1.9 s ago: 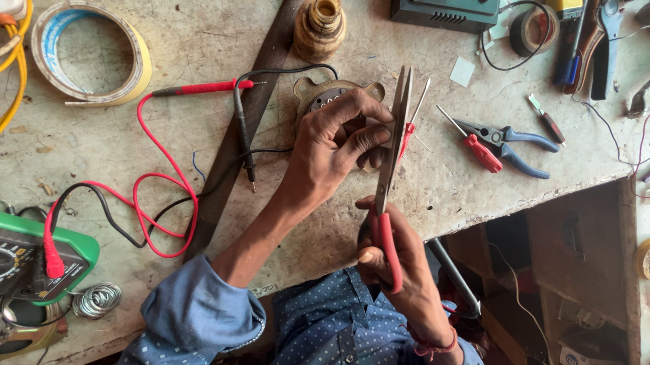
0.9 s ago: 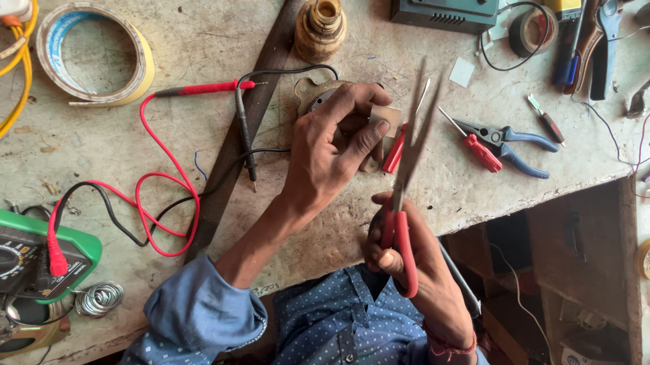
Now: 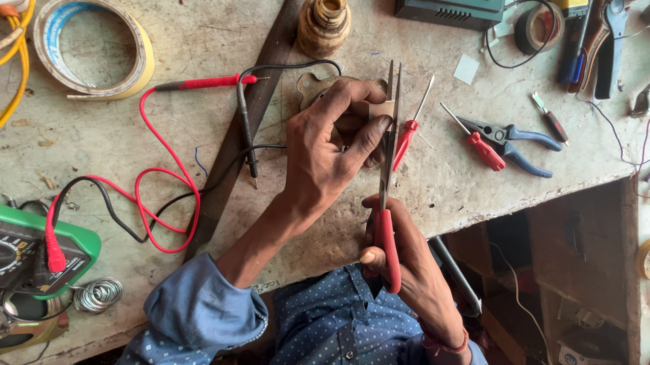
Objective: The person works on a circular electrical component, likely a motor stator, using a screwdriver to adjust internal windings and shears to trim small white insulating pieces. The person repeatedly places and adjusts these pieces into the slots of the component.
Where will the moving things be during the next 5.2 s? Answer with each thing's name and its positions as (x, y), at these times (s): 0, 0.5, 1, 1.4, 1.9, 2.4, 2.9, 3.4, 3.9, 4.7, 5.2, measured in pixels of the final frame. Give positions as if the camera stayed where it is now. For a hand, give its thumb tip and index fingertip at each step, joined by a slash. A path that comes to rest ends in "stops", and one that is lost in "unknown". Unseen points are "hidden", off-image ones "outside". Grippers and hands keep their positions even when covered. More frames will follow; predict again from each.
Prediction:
red-handled scissors: (385, 187) (383, 188) (383, 187) (384, 187) (398, 181) (449, 105) stops
small white insulating piece: (381, 113) (380, 108) (377, 102) (376, 102) (380, 110) (392, 119) (395, 124) (395, 133) (401, 136) (420, 145) (415, 146)
left hand: (386, 120)/(382, 102) (382, 115)/(379, 104) (379, 112)/(377, 105) (380, 113)/(378, 108) (385, 117)/(384, 98) (392, 117)/(395, 106) (391, 126)/(397, 109) (398, 129)/(393, 122) (403, 129)/(395, 124) (424, 144)/(418, 117) (426, 151)/(405, 142)
right hand: (355, 257)/(365, 205) (355, 262)/(365, 203) (351, 251)/(363, 207) (352, 244)/(365, 208) (364, 237)/(381, 197) (438, 172)/(468, 132) (403, 127)/(409, 122) (397, 136)/(404, 134) (403, 138)/(412, 133) (431, 147)/(426, 133) (414, 145)/(415, 141)

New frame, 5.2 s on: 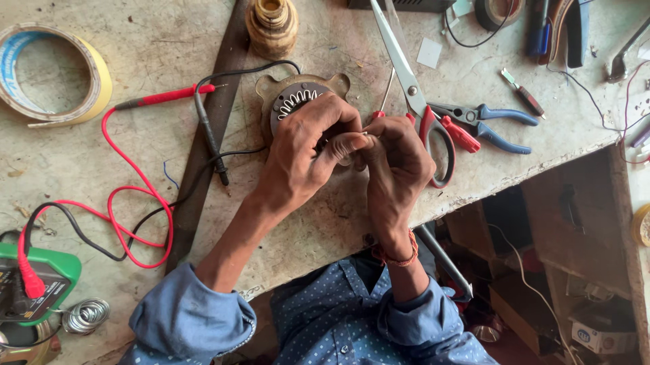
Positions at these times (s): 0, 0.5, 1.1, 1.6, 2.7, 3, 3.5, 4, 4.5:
small white insulating piece: (365, 135) (358, 139) (359, 136) (345, 125) (366, 127) (367, 127) (364, 133) (367, 130) (361, 131)
left hand: (370, 138)/(353, 131) (364, 123)/(354, 124) (357, 117)/(356, 126) (340, 104)/(346, 109) (368, 125)/(365, 117) (372, 125)/(360, 120) (372, 129)/(361, 120) (366, 124)/(365, 115) (365, 127)/(359, 118)
right hand: (367, 133)/(368, 130) (368, 137)/(365, 138) (371, 139)/(368, 144) (367, 141)/(368, 141) (376, 131)/(376, 126) (372, 128)/(376, 121) (374, 134)/(369, 128) stops

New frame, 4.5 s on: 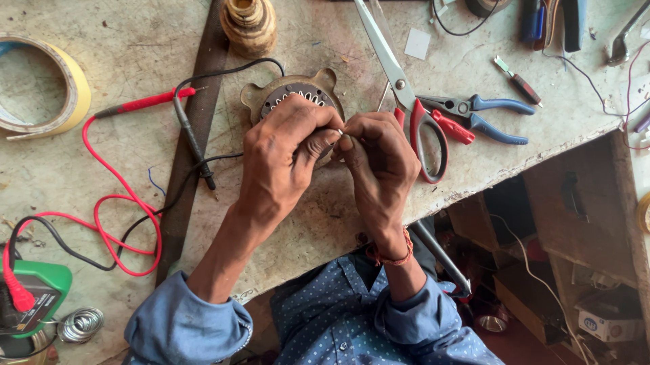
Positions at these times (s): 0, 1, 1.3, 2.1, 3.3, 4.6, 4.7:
small white insulating piece: (340, 133) (310, 125) (343, 135) (307, 125) (334, 146) hidden hidden
left hand: (342, 130)/(337, 120) (305, 115)/(306, 123) (341, 121)/(336, 119) (302, 110)/(305, 115) (332, 152)/(328, 144) (315, 149)/(320, 143) (310, 129)/(319, 117)
right hand: (342, 139)/(346, 132) (356, 138)/(355, 133) (353, 142)/(354, 129) (352, 146)/(352, 139) (341, 154)/(345, 155) (335, 148)/(341, 142) (335, 142)/(339, 136)

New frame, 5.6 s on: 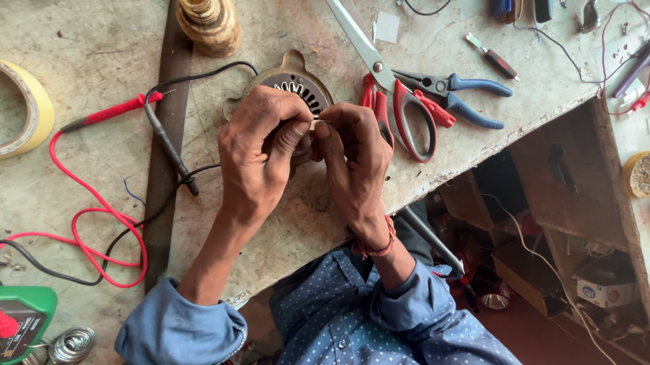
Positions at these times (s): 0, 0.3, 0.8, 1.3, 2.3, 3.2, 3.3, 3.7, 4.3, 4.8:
circular motor stator: (285, 106) (285, 106) (285, 106) (285, 106) (285, 106) (257, 103) (255, 105) (247, 113) (250, 124) (243, 121)
small white insulating piece: (313, 126) (316, 126) (321, 135) (320, 130) (317, 115) (313, 119) (302, 125) (294, 122) (290, 135) (297, 143)
left hand: (310, 117)/(308, 118) (312, 119)/(310, 120) (328, 138)/(321, 123) (316, 127)/(309, 119) (268, 84)/(249, 73) (277, 96)/(239, 75) (271, 100)/(235, 77) (264, 93)/(237, 82) (257, 92)/(238, 89) (262, 91)/(241, 88)
right hand: (322, 123)/(327, 115) (327, 126)/(327, 120) (339, 123)/(335, 122) (310, 141)/(319, 116) (326, 123)/(325, 110) (320, 125)/(324, 115) (310, 129)/(315, 120) (307, 124)/(311, 117) (303, 142)/(300, 131) (295, 153)/(314, 131)

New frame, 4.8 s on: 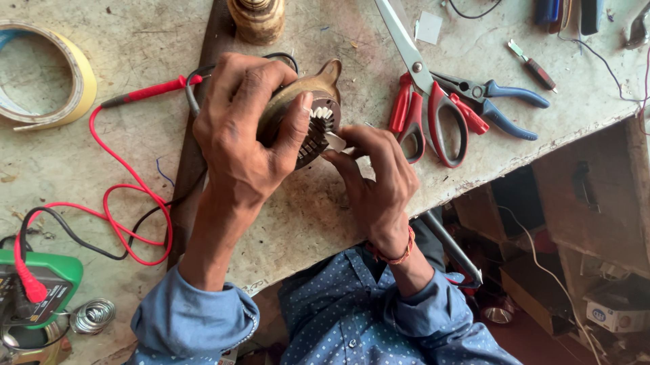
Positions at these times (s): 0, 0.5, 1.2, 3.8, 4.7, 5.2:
circular motor stator: (304, 117) (305, 117) (302, 112) (301, 134) (309, 125) (309, 125)
small white insulating piece: hidden hidden hidden hidden (343, 132) (354, 160)
left hand: (309, 87)/(289, 82) (312, 89)/(291, 80) (303, 86)/(284, 80) (296, 83)/(289, 81) (341, 115)/(336, 116) (344, 150)/(347, 145)
right hand: (328, 150)/(350, 131) (332, 149)/(345, 132) (342, 143)/(342, 131) unknown

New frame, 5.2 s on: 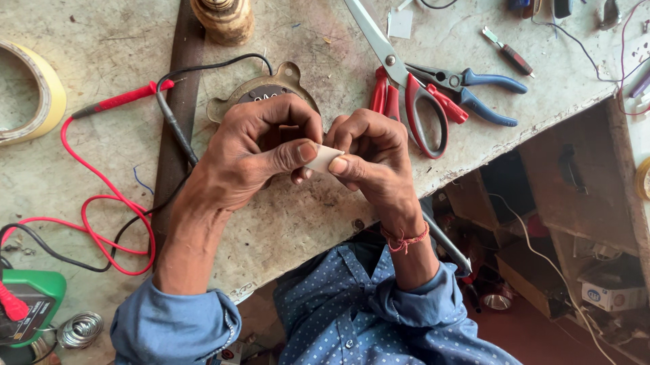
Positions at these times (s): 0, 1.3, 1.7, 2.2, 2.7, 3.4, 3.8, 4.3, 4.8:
red-handled scissors: (391, 61) (391, 61) (391, 61) (391, 61) (391, 61) (390, 62) (390, 63) (330, 119) (344, 155)
small white insulating piece: (324, 158) (310, 128) (320, 122) (326, 117) (322, 115) (290, 100) (296, 108) (291, 111) (292, 103)
left hand: (311, 149)/(316, 144) (303, 117)/(292, 116) (307, 106)/(302, 108) (327, 115)/(304, 115) (325, 113)/(304, 113) (302, 102)/(300, 89) (311, 112)/(308, 105) (311, 113)/(300, 113) (298, 102)/(291, 84)
right hand: (332, 161)/(344, 154) (318, 128)/(331, 127) (331, 118)/(342, 121) (336, 120)/(343, 110) (330, 123)/(341, 117) (394, 130)/(420, 95) (396, 136)/(422, 87) (314, 213)/(325, 124) (340, 263)/(319, 161)

